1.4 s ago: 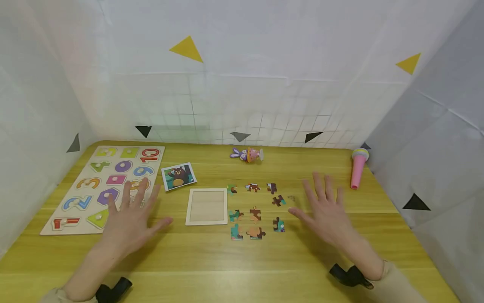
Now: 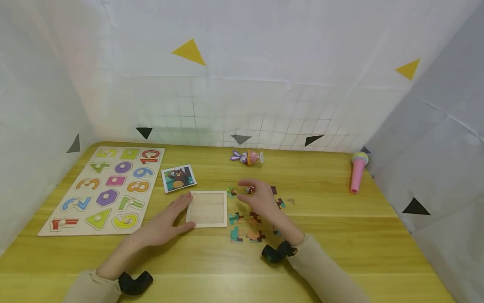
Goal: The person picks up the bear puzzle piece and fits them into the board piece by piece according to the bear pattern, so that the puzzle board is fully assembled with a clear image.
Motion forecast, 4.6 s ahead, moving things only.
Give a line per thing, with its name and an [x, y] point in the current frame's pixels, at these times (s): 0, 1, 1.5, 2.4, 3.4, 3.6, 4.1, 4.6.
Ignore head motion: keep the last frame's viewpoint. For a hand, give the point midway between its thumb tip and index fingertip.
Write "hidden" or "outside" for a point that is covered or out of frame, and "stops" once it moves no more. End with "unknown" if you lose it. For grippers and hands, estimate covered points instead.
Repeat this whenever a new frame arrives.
green corner puzzle piece: [231, 193] [232, 194] [232, 195] [216, 196] [198, 199] stops
right hand: [242, 190] [239, 193] [239, 192] [223, 193] [205, 197] stops

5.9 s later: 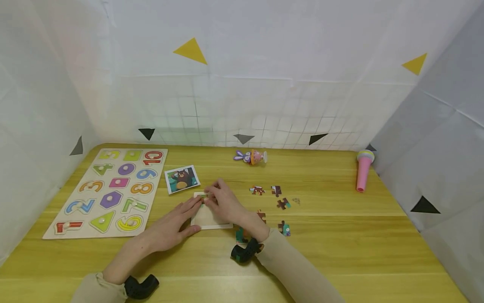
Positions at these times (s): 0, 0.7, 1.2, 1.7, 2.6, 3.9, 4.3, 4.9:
right hand: [209, 196] [222, 195] [243, 192] [253, 191] [263, 190] stops

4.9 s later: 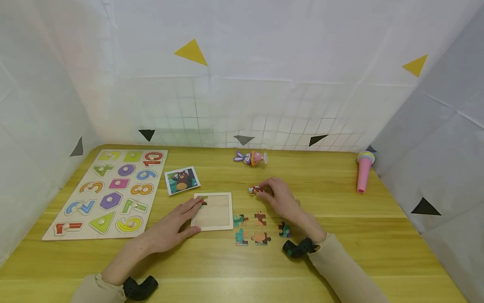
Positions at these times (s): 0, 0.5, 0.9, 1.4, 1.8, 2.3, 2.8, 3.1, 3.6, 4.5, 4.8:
brown bear face puzzle piece: [256, 190] [248, 192] [236, 197] [219, 198] [212, 199] stops
right hand: [263, 190] [256, 193] [244, 197] [227, 199] [220, 198] stops

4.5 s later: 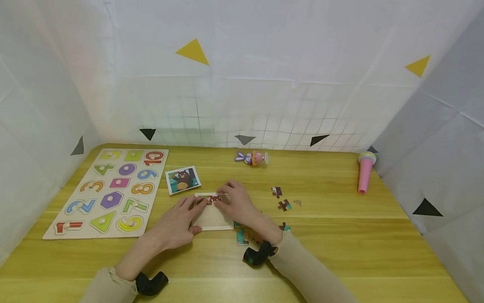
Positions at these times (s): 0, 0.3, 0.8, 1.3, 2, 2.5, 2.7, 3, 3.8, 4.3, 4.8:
right hand: [220, 199] [221, 198] [224, 197] [223, 196] [223, 197] [223, 197] [224, 196] [232, 193] [268, 191] [284, 190] [284, 190]

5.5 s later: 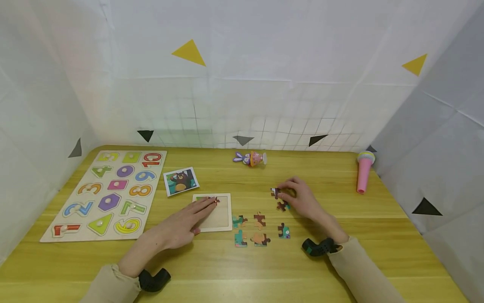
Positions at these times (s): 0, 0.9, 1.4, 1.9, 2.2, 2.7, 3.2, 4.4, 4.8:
dark purple corner puzzle piece: [276, 192] [276, 191] [275, 189] [251, 187] [238, 192] [223, 195] [223, 200] stops
right hand: [283, 192] [283, 192] [282, 189] [259, 187] [246, 191] [231, 195] [231, 198] [228, 201] [228, 202]

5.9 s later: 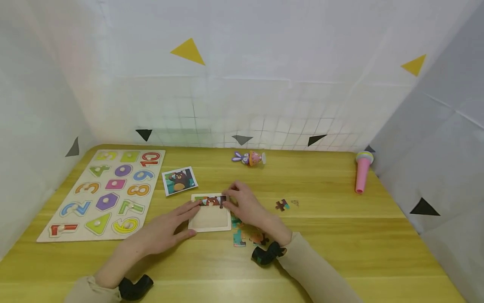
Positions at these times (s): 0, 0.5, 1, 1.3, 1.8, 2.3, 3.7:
right hand: [226, 200] [227, 200] [227, 200] [227, 199] [241, 207] [247, 215] [245, 221]

